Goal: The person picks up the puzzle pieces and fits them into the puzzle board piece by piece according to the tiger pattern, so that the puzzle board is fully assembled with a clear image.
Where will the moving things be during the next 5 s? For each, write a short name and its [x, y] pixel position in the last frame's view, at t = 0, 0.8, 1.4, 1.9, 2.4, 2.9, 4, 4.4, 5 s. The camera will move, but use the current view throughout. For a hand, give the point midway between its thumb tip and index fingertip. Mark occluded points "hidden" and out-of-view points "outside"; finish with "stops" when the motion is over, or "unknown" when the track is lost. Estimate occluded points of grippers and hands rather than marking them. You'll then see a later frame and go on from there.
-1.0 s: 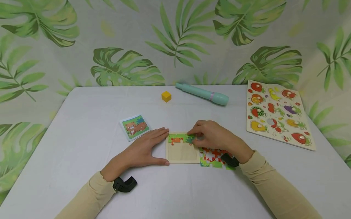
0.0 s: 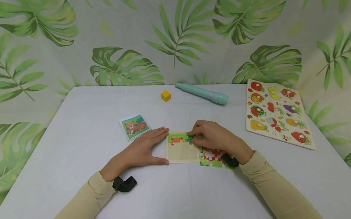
right hand: [193, 138] [193, 141] [192, 139] [204, 138] [207, 138] [207, 143] [208, 147] [207, 150] [206, 150]

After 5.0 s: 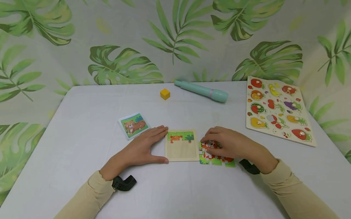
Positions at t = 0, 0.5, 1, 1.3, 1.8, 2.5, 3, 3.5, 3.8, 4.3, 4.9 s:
jigsaw piece with tiger cheek and green edge: [206, 147] [205, 146] [205, 146] [205, 146] [205, 146] [205, 146] [205, 143] [202, 140] [199, 138] [189, 138] [181, 141]
right hand: [206, 148] [206, 147] [205, 147] [205, 147] [205, 147] [205, 147] [206, 145] [204, 140] [200, 138] [191, 138] [183, 141]

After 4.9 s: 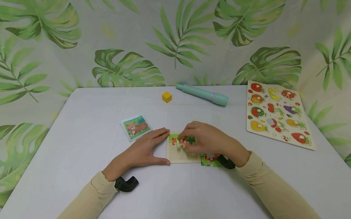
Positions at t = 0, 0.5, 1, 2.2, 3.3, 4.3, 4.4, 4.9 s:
jigsaw piece with tiger cheek and green edge: [183, 143] [178, 145] [176, 146] stops
right hand: [185, 143] [180, 145] [178, 146] [176, 147] [179, 145] [194, 143] [196, 144] [207, 142]

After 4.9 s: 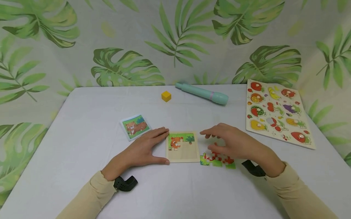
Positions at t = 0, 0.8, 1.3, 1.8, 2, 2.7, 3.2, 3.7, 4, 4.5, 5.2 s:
orange jigsaw piece with tiger cheek and body: [215, 150] [215, 150] [215, 150] [215, 150] [215, 149] [214, 148] [213, 148] [213, 148] [212, 146] [209, 144] [199, 143]
right hand: [207, 142] [216, 146] [216, 147] [215, 147] [216, 147] [215, 146] [215, 147] [214, 147] [214, 146] [212, 144] [202, 142]

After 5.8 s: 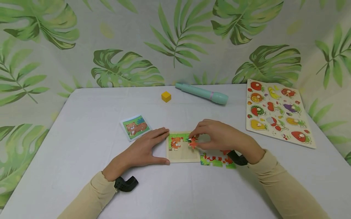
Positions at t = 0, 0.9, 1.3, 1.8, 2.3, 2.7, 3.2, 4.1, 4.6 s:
orange jigsaw piece with tiger cheek and body: [193, 143] [187, 145] [184, 146] stops
right hand: [196, 142] [190, 142] [187, 144] stops

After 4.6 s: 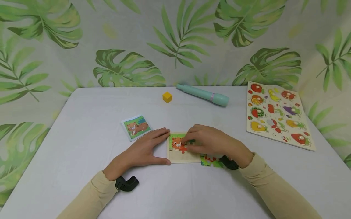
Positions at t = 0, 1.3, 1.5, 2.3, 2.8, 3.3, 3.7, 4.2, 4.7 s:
right hand: [187, 146] [205, 148] [208, 149] [217, 149] [222, 149] [227, 150] stops

